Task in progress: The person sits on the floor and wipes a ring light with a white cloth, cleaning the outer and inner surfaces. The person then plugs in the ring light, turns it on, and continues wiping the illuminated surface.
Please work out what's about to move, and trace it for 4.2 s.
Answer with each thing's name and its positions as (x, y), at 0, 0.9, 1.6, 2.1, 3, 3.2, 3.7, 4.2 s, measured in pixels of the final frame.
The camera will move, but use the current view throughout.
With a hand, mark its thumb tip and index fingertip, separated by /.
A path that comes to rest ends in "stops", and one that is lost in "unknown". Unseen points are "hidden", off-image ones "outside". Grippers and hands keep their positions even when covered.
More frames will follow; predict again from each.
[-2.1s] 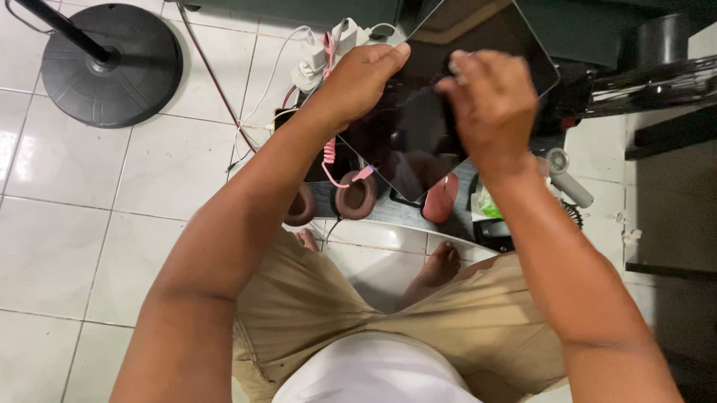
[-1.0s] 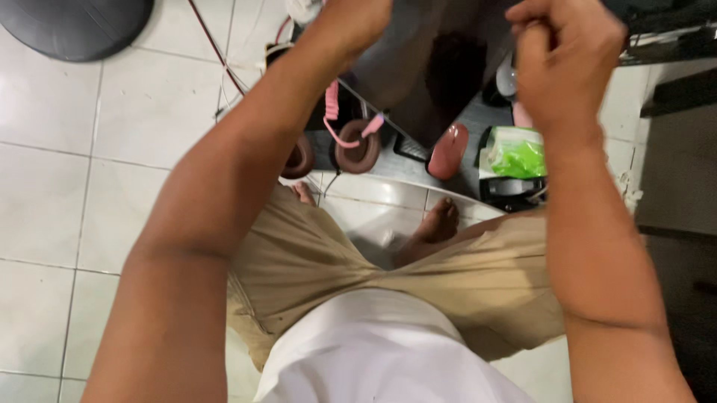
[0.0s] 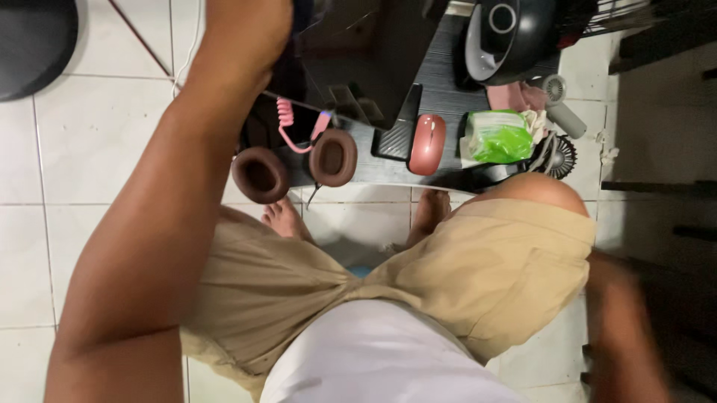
tablet with black screen and silver back: hidden (365, 25) (389, 19) outside outside outside (389, 11) (421, 42)
crumpled white wipe: (393, 249) hidden (438, 33) (334, 43) (332, 88) outside outside outside
pink coiled charging cable: hidden (287, 122) (275, 125) (278, 116) (280, 113) (282, 114) (280, 120) (260, 32)
right hand: (567, 175)/(562, 165) (446, 259)/(452, 238) (461, 31)/(466, 1) (369, 34)/(363, 30) (367, 74)/(369, 71) outside outside outside

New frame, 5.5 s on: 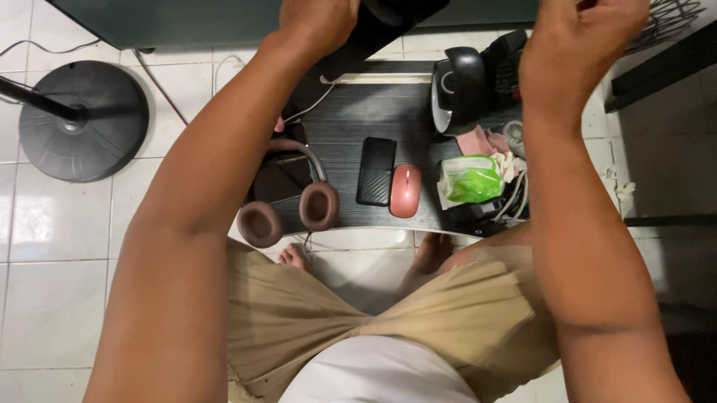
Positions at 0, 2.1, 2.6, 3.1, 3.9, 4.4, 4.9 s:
tablet with black screen and silver back: (381, 20) hidden (388, 35) (384, 33) (384, 36) (379, 23) (379, 23)
pink coiled charging cable: (279, 123) hidden (255, 68) (255, 58) (270, 79) (280, 92) (280, 92)
right hand: outside/(564, 33) outside/(536, 0) outside outside outside outside outside

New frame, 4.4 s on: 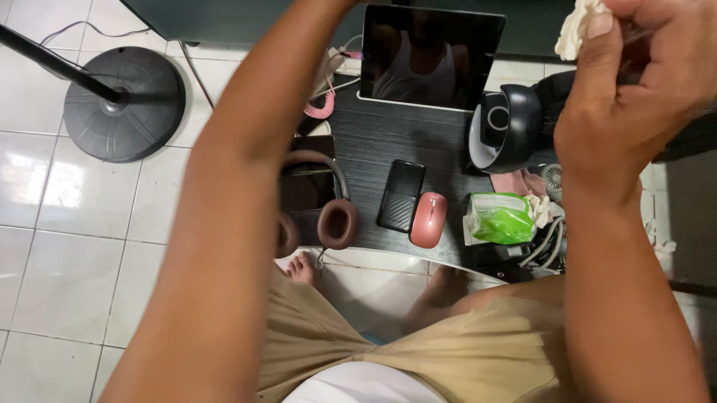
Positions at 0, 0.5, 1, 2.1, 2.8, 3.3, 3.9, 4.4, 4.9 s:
crumpled white wipe: (575, 30) (639, 24) (590, 48) (604, 50) (481, 65) hidden hidden (454, 113) hidden
black and white G-shaped ring light: (504, 128) (504, 128) (504, 128) (504, 125) (348, 110) (358, 110) (366, 125) (360, 116) (368, 129)
left hand: (394, 35)/(380, 38) (325, 50)/(327, 42) (487, 168)/(473, 139) (509, 149)/(490, 134) (352, 125)/(351, 104) (382, 148)/(365, 120) (390, 157)/(377, 130) (388, 154)/(371, 124) (390, 152)/(377, 126)
right hand: (604, 37)/(598, 35) (674, 1)/(667, 23) (613, 36)/(613, 43) (634, 39)/(632, 48) (489, 74)/(499, 58) (407, 121)/(411, 114) (427, 116)/(438, 110) (432, 118)/(433, 115) (419, 126)/(424, 121)

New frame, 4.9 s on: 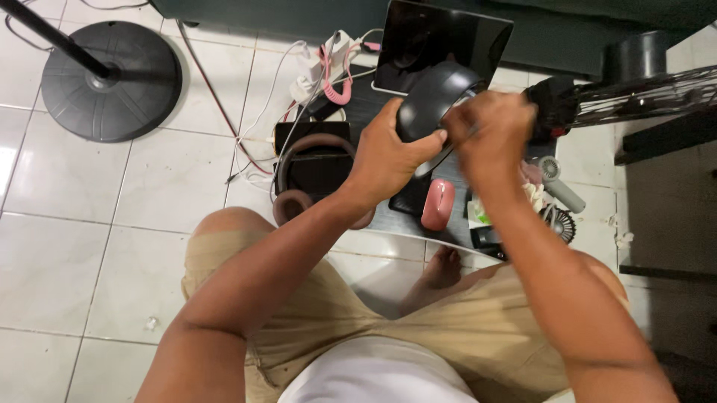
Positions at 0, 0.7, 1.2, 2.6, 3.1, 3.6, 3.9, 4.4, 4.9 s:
tablet with black screen and silver back: (441, 49) (441, 49) (441, 49) (428, 49) (442, 42) (432, 65) (436, 79) (429, 77) (429, 75)
crumpled white wipe: hidden hidden (491, 95) hidden (486, 13) hidden hidden hidden hidden
black and white G-shaped ring light: (437, 110) (415, 131) (406, 99) (432, 120) (442, 131) (447, 131) (448, 131) (450, 137) (445, 133)
left hand: (443, 134)/(427, 112) (420, 123)/(392, 106) (383, 81)/(378, 80) (445, 149)/(422, 124) (453, 158)/(429, 132) (452, 164)/(434, 136) (453, 164)/(435, 142) (451, 168)/(435, 141) (448, 162)/(433, 132)
right hand: (452, 118)/(458, 114) (470, 120)/(471, 121) (507, 83)/(505, 89) (446, 30)/outside (465, 35)/(474, 18) (468, 80)/(471, 80) (454, 100)/(455, 102) (441, 121)/(436, 107) (448, 126)/(442, 109)

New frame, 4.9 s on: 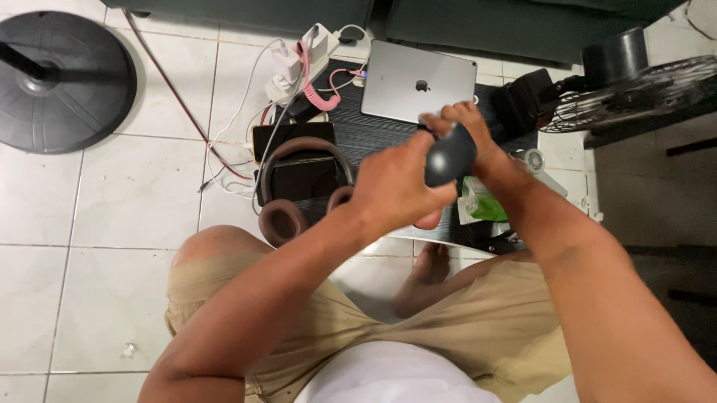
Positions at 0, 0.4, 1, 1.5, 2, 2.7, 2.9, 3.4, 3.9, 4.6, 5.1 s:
tablet with black screen and silver back: (420, 84) (451, 107) stops
crumpled white wipe: hidden (524, 95) (465, 117) (454, 123) (443, 129) (464, 124) (435, 132) (459, 115) (425, 131) (434, 138) (427, 148)
black and white G-shaped ring light: (448, 157) (399, 121) (411, 127) (444, 142) (416, 147) (422, 125) (420, 123) (414, 115) (420, 119) (428, 121) (432, 118)
left hand: (449, 184)/(432, 151) (406, 120)/(386, 107) (410, 133)/(396, 107) (444, 181)/(427, 147) (393, 115)/(382, 123) (414, 140)/(394, 121) (412, 134)/(392, 121) (412, 129)/(407, 123) (413, 126)/(406, 119) (412, 138)/(393, 120) (414, 146)/(390, 117)
right hand: (436, 133)/(430, 116) (545, 63)/(546, 56) (460, 118)/(467, 99) (433, 132)/(455, 91) (444, 117)/(438, 123) (455, 110)/(468, 117) (431, 124)/(451, 121) (442, 116)/(454, 120) (429, 125)/(445, 123) (446, 127)/(447, 120) (437, 135)/(441, 127)

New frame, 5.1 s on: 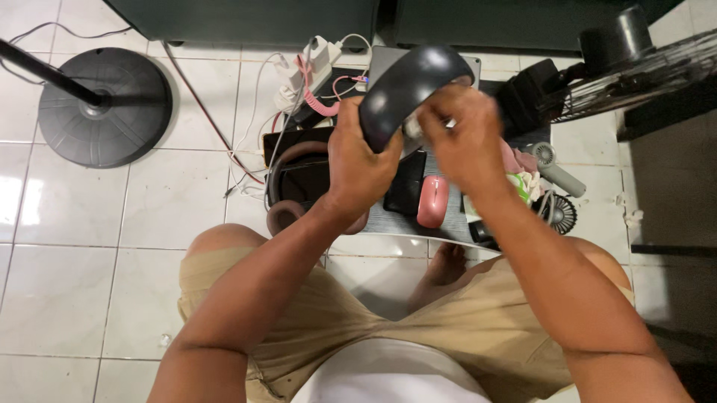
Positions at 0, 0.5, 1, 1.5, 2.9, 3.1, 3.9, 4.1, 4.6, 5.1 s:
crumpled white wipe: (413, 127) (389, 112) (395, 112) (454, 69) (425, 90) (447, 77) (450, 83) (445, 71) (377, 156) (394, 147)
black and white G-shaped ring light: (412, 96) (415, 117) (418, 114) (412, 118) (429, 147) (432, 139) (421, 130) (423, 124) (397, 109) (366, 95)
left hand: (399, 125)/(374, 100) (400, 142)/(385, 105) (400, 141)/(385, 109) (398, 136)/(381, 111) (411, 114)/(404, 125) (412, 115)/(403, 119) (408, 124)/(393, 110) (390, 95)/(397, 109) (345, 83)/(369, 97) (314, 64)/(347, 76)
right hand: (422, 113)/(425, 106) (426, 107)/(417, 94) (427, 115)/(423, 87) (470, 84)/(459, 77) (432, 92)/(431, 95) (444, 84)/(444, 91) (444, 89)/(448, 86) (448, 79)/(455, 74) (384, 149)/(384, 141) (401, 142)/(394, 136)

